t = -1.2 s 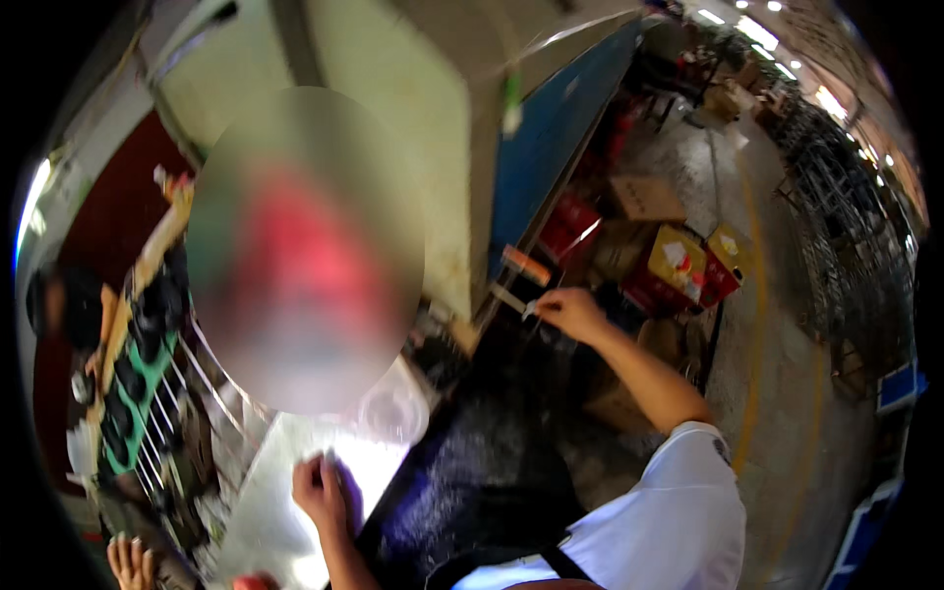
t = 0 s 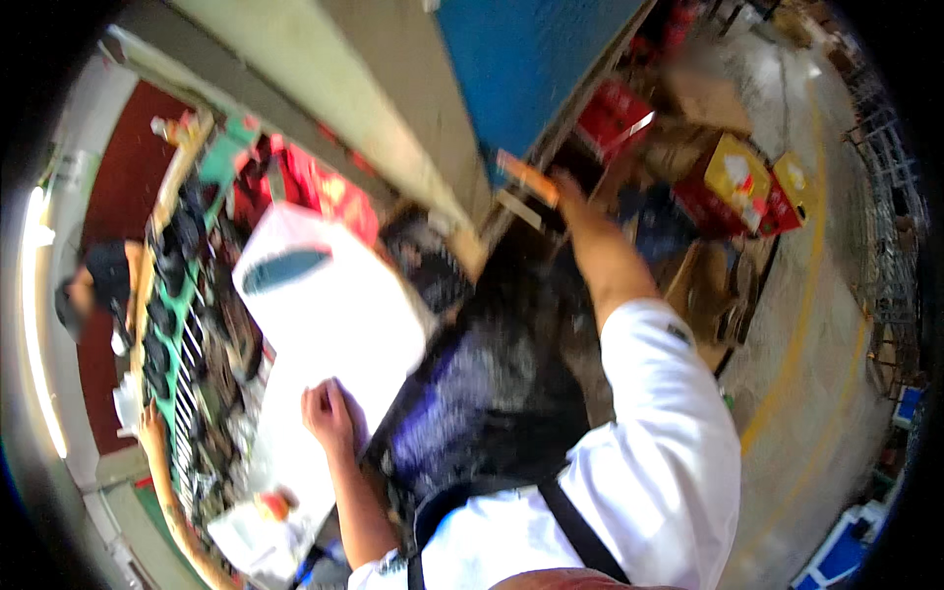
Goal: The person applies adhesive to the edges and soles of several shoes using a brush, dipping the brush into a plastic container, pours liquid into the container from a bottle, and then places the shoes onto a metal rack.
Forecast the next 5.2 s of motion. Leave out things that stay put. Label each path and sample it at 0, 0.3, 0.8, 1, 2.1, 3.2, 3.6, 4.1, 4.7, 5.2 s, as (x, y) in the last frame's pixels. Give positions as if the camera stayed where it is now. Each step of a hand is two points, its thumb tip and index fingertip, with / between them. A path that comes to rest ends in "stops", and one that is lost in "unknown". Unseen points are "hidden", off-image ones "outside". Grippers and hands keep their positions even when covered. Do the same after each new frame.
dark teal brush: (285, 270) (285, 270) (285, 270) (285, 270) (285, 270) (285, 270) (280, 269) (282, 214) (380, 335) (384, 338)
brown suede shoe without outsole: hidden hidden (208, 446) (208, 446) (208, 446) (213, 407) (216, 413) (151, 454) (272, 454) (269, 465)
left hand: (330, 388)/(331, 389) (321, 406)/(319, 398) (329, 395)/(320, 385) (326, 400)/(316, 391) (318, 428)/(303, 413) (180, 386)/(155, 384) (214, 409)/(177, 389) (162, 461)/(132, 460) (311, 469)/(216, 460) (292, 486)/(238, 452)
right hand: (545, 175)/(543, 178) (535, 200)/(538, 199) (530, 388)/(528, 357) (542, 384)/(538, 368) (631, 364)/(624, 350) (345, 272)/(283, 253) (310, 271)/(271, 257) (257, 233)/(271, 206) (371, 347)/(368, 325) (369, 346)/(371, 327)

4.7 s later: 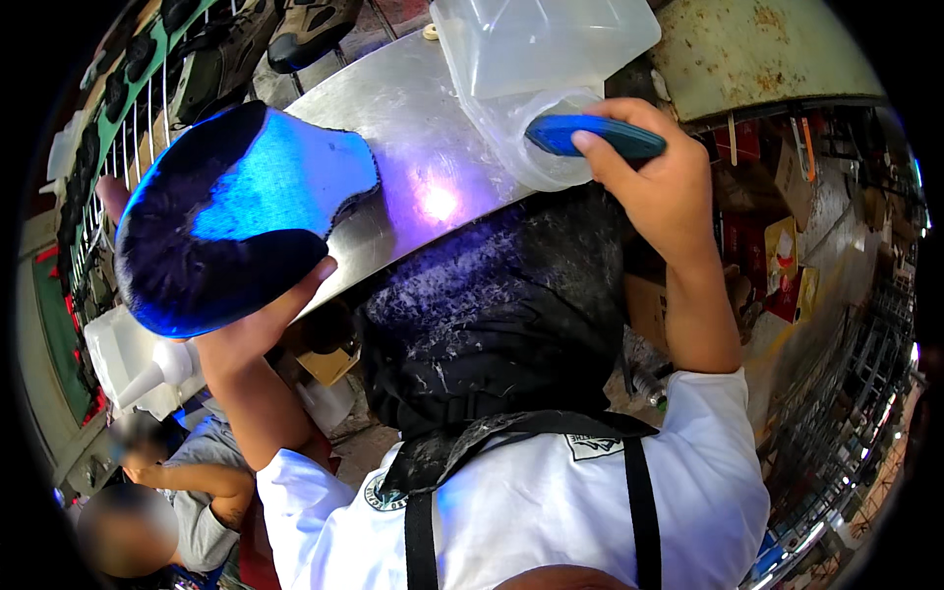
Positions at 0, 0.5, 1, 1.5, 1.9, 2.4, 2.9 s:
dark teal brush: (594, 137) (601, 144) (611, 157) (422, 189) (460, 337) (452, 246) (459, 201)
brown suede shoe without outsole: (236, 214) (221, 230) (302, 306) (359, 302) (354, 311) stops
left hand: (326, 259)/(158, 174) (280, 280)/(203, 179) (180, 309)/(238, 228) (361, 371)/(316, 324) (373, 343)/(315, 364) (378, 344)/(331, 407) (379, 355)/(335, 394)
right hand: (582, 140)/(591, 115) (590, 138)/(591, 120) (641, 133)/(622, 140) (469, 195)/(424, 186) (495, 345)/(451, 320) (453, 261)/(455, 235) (446, 214)/(442, 187)

